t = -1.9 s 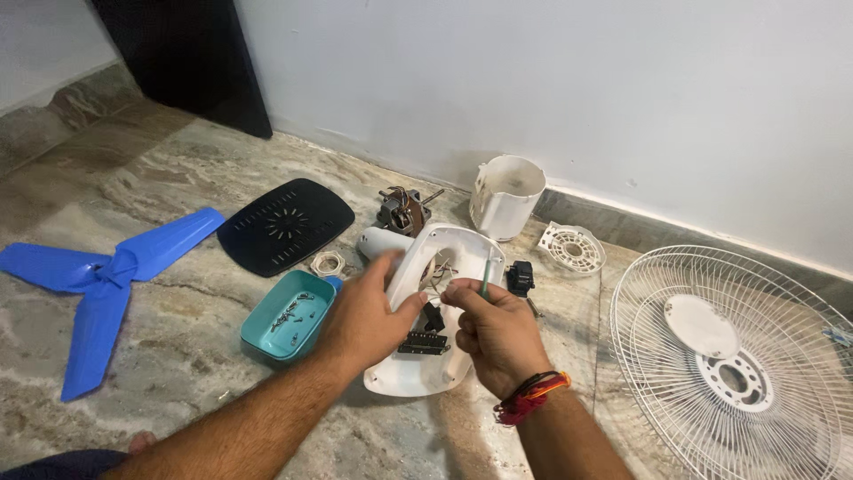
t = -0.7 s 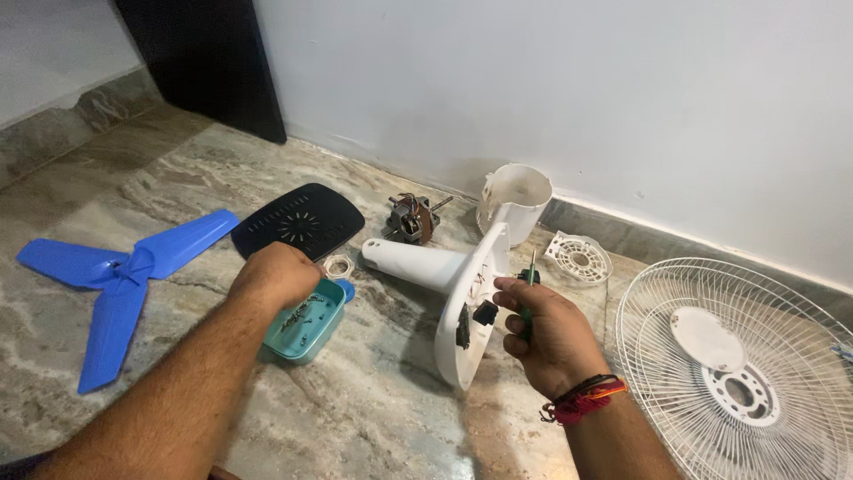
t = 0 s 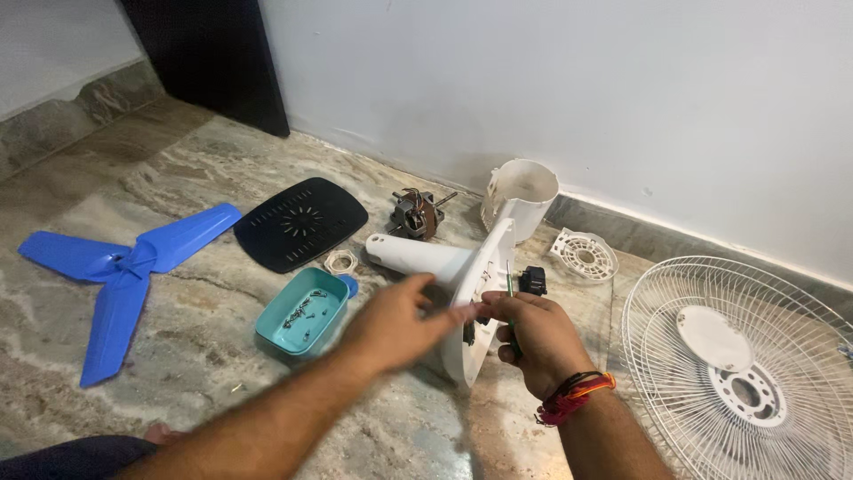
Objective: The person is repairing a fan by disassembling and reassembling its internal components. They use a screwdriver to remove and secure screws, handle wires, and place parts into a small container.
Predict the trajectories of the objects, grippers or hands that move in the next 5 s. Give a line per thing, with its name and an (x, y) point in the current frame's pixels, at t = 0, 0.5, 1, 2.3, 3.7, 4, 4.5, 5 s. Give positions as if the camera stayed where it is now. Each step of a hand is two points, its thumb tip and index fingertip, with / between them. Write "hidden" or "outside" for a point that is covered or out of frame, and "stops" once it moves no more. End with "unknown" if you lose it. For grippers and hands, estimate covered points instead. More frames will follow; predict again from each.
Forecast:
white plastic fan base: (472, 291) (459, 291) (447, 254) (482, 275) (491, 275) (488, 264) stops
green-handled screwdriver: (509, 289) (506, 296) (505, 291) (484, 271) (490, 278) (494, 284) (473, 269) (475, 265)
left hand: (468, 314)/(433, 286) (440, 310)/(424, 296) (392, 252)/(398, 263) (408, 253)/(423, 266) (414, 262)/(431, 267) (408, 257)/(425, 262) (408, 258)/(426, 263) (412, 261)/(429, 274)
right hand: (494, 306)/(484, 300) (488, 313)/(483, 296) (493, 291)/(496, 290) (469, 279)/(483, 232) (471, 269)/(476, 230) (473, 276)/(479, 266) (457, 277)/(466, 239) (473, 267)/(485, 232)

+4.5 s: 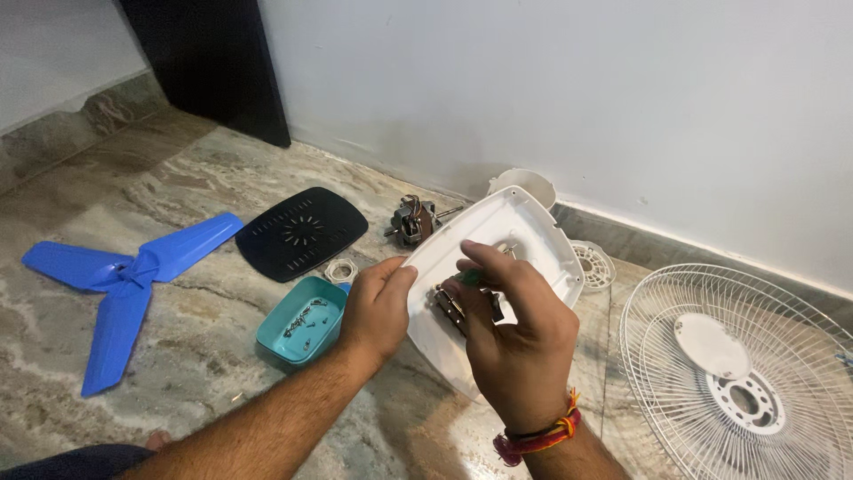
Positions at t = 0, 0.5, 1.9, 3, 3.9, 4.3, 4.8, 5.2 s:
green-handled screwdriver: (475, 277) (477, 273) (475, 275) (471, 270) (459, 278) (465, 271) (475, 269) (490, 267)
right hand: (459, 286)/(468, 248) (475, 275)/(486, 242) (465, 285)/(463, 239) (459, 279)/(465, 245) (453, 291)/(454, 243) (463, 282)/(462, 244) (470, 277)/(473, 231) (481, 273)/(491, 223)

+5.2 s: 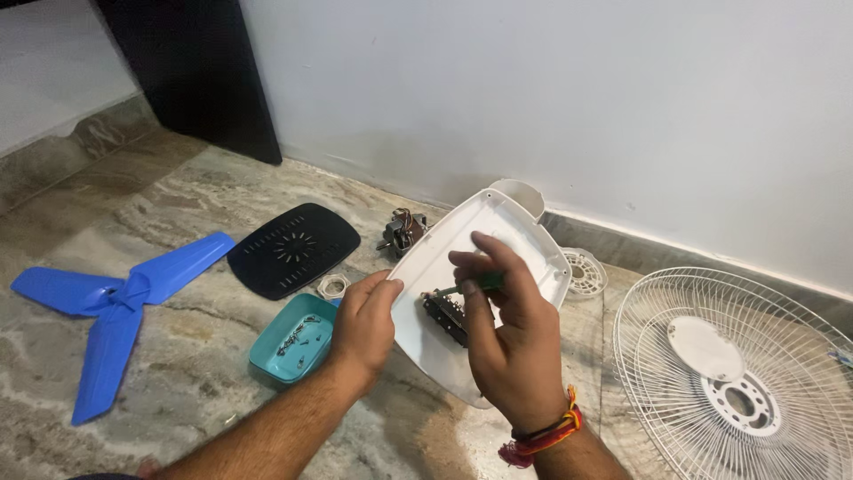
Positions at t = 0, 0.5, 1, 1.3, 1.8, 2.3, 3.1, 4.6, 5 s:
white plastic fan base: (477, 280) (485, 287) (490, 289) (492, 312) (468, 351) (470, 343) (465, 348) (443, 331) (447, 323)
green-handled screwdriver: (477, 284) (464, 313) (462, 321) (483, 313) (523, 326) (498, 331) (532, 331) (503, 325) (495, 321)
small metal screw: (426, 296) (434, 305) (453, 312) (464, 316) (480, 323) (455, 317) hidden hidden hidden
left hand: (395, 283)/(417, 287) (404, 289)/(424, 298) (414, 293)/(433, 300) (419, 302)/(434, 303) (435, 331)/(435, 309) (449, 323)/(449, 317) (319, 308)/(300, 302) (410, 286)/(409, 283) (411, 279)/(409, 294)
right hand: (468, 290)/(476, 240) (439, 316)/(455, 300) (440, 318)/(444, 312) (460, 303)/(461, 299) (481, 322)/(481, 324) (463, 315)/(458, 321) (499, 305)/(490, 316) (480, 314)/(475, 328) (494, 329)/(487, 316)

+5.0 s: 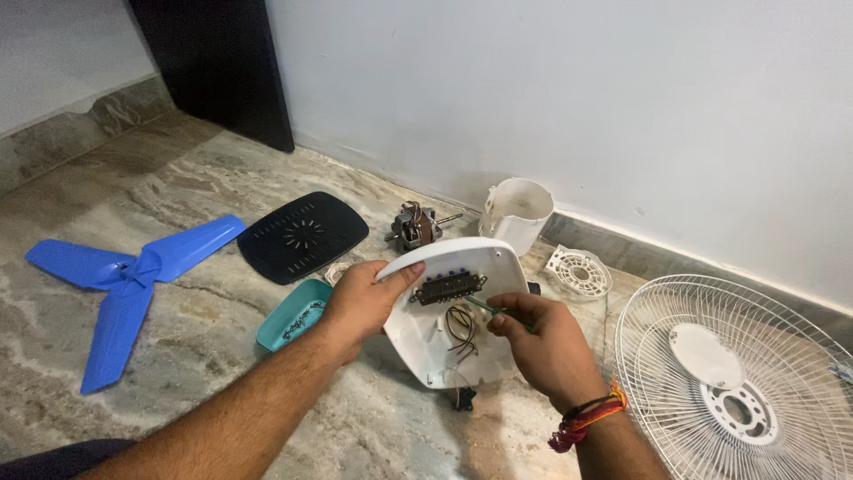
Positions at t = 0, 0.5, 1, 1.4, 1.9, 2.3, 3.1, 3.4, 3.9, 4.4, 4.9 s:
white plastic fan base: (450, 312) (465, 281) (474, 267) (475, 268) (478, 274) (485, 280) (483, 276) (479, 272) stops
green-handled screwdriver: (498, 313) (508, 305) (474, 302) (473, 303) (464, 299) (470, 319) (493, 310) (481, 312) (491, 306) (489, 301) (476, 304)
left hand: (418, 267)/(414, 282) (409, 274)/(417, 278) (418, 276)/(430, 271) (419, 276)/(430, 272) (424, 281)/(430, 274) (430, 290)/(439, 281) (428, 286)/(437, 282) (424, 283)/(428, 278) stops
right hand: (497, 320)/(490, 308) (498, 305)/(499, 305) (466, 308)/(472, 299) (466, 305)/(471, 297) (474, 297)/(474, 314) (451, 312)/(449, 300) (470, 292)/(479, 304) (461, 316)/(468, 307) (472, 296)/(484, 304) (484, 287)/(489, 295) (462, 307)/(472, 299)

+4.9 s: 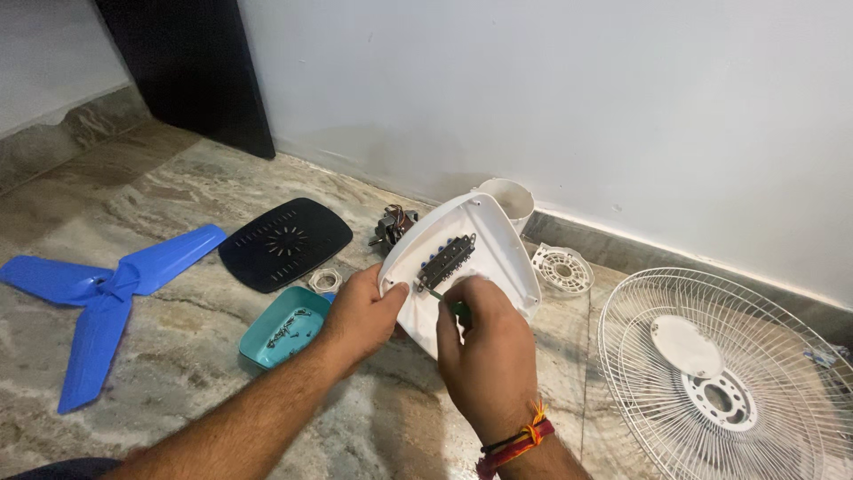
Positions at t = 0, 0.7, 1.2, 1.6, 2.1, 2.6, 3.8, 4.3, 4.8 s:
white plastic fan base: (457, 275) (457, 277) (457, 276) (457, 274) (456, 272) (457, 275) (458, 285) (467, 296) (470, 302)
green-handled screwdriver: (456, 308) (461, 310) (462, 307) (460, 307) (456, 308) (459, 305) (509, 302) (472, 309) (479, 314)
small metal screw: hidden hidden hidden hidden hidden hidden (421, 289) (434, 298) (435, 304)
left hand: (406, 289)/(411, 283) (407, 286)/(412, 282) (406, 285)/(412, 284) (406, 284)/(412, 281) (403, 284)/(410, 279) (407, 285)/(413, 282) (407, 290)/(410, 286) (419, 301)/(420, 297) (422, 307)/(422, 304)
right hand: (441, 311)/(451, 303) (445, 303)/(462, 318) (458, 297)/(472, 303) (452, 307)/(464, 301) (448, 309)/(459, 291) (449, 310)/(453, 308) (492, 326)/(482, 313) (436, 301)/(435, 321) (437, 308)/(439, 321)

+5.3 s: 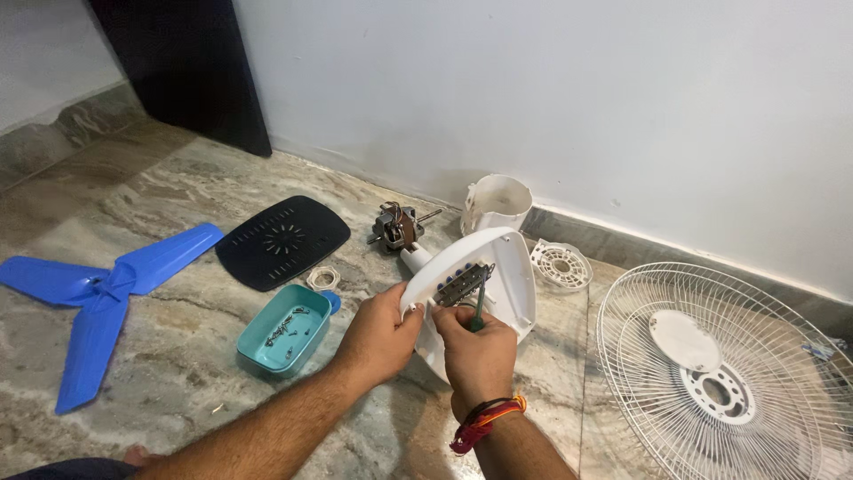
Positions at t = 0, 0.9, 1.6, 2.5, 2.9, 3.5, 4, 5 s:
white plastic fan base: (469, 301) (471, 307) (472, 310) (461, 312) (462, 314) (495, 307) (506, 309) (475, 316)
green-handled screwdriver: (478, 313) (486, 322) (486, 325) (539, 308) (498, 304) (487, 291) (571, 283) (521, 298)
left hand: (422, 307)/(422, 301) (424, 312)/(424, 307) (424, 316)/(424, 311) (419, 313)/(422, 300) (414, 319)/(408, 284) (426, 297)/(440, 290) (304, 312)/(292, 307) (422, 313)/(422, 303)
right hand: (438, 309)/(438, 321) (442, 319)/(450, 329) (442, 320)/(446, 332) (498, 305)/(494, 306) (455, 306)/(454, 307) (446, 299)/(441, 312) (545, 270)/(526, 293) (475, 289)/(486, 304)

